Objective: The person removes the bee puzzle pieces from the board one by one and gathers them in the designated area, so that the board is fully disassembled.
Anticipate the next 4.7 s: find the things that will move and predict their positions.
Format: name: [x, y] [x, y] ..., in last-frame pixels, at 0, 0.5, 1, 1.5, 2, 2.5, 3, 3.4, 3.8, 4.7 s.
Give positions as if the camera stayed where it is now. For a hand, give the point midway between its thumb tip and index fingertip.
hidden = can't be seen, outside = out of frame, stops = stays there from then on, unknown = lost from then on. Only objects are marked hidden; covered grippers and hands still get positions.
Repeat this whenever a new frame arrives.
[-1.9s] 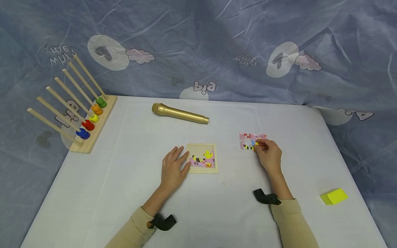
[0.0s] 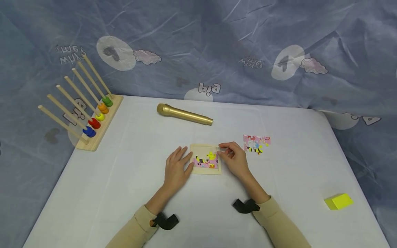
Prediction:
puzzle piece with yellow bee face: [212, 156] [212, 156] [212, 156] [212, 156] [213, 156] [213, 154] [213, 156] [217, 150] [223, 147] [274, 143]
right hand: [223, 150] [220, 153] [219, 155] [220, 156] [220, 156] [221, 154] [221, 154] [225, 148] [230, 145] [282, 142]

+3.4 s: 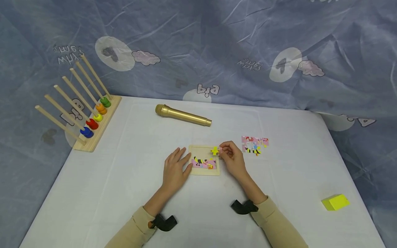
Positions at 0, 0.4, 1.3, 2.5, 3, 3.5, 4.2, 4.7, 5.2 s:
puzzle piece with yellow bee face: [216, 151] [221, 148] [272, 144] [265, 148] stops
right hand: [224, 149] [229, 146] [279, 143] [275, 147] [274, 148] [274, 148] [268, 143] [219, 151] [203, 160]

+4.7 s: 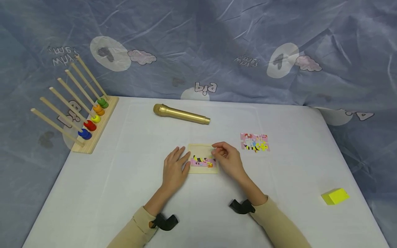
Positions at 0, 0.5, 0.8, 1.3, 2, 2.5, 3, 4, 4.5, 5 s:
pink corner puzzle piece with bee tail: [195, 162] [195, 162] [195, 162] [195, 162] [195, 162] [195, 162] [198, 156] [239, 147] [255, 147] [248, 152]
right hand: [218, 149] [202, 158] [202, 160] [200, 163] [200, 163] [201, 163] [204, 156] [246, 146] [262, 145] [255, 150]

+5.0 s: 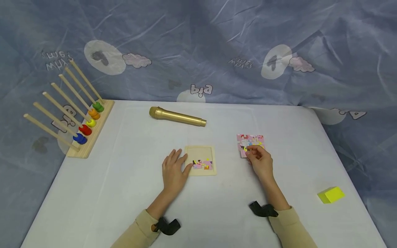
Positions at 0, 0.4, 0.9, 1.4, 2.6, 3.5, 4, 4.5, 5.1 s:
right hand: [251, 150] [251, 152] [250, 153] [250, 153] [251, 153] [224, 152] [208, 153] [202, 162] [202, 164]

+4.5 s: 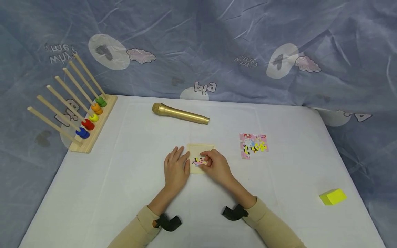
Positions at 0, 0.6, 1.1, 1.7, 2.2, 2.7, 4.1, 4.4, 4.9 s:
pink edge puzzle piece with bee stripes: [199, 162] [200, 161] [198, 163] [209, 156] [252, 150] [261, 152] [257, 154] stops
right hand: [205, 161] [204, 162] [206, 162] [216, 154] [258, 147] [271, 149] [267, 154] stops

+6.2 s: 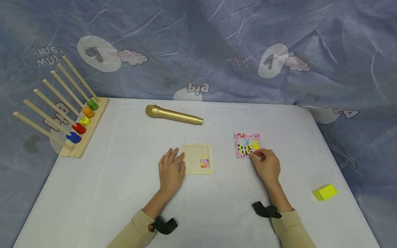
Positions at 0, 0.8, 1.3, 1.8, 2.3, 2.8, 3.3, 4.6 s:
pink corner puzzle piece with honey pot: [205, 164] [205, 164] [205, 164] [205, 164] [204, 164] [204, 164] [206, 163] [253, 147]
right hand: [258, 155] [258, 155] [237, 152] [212, 155] [208, 160] [209, 165] [210, 165] [259, 149]

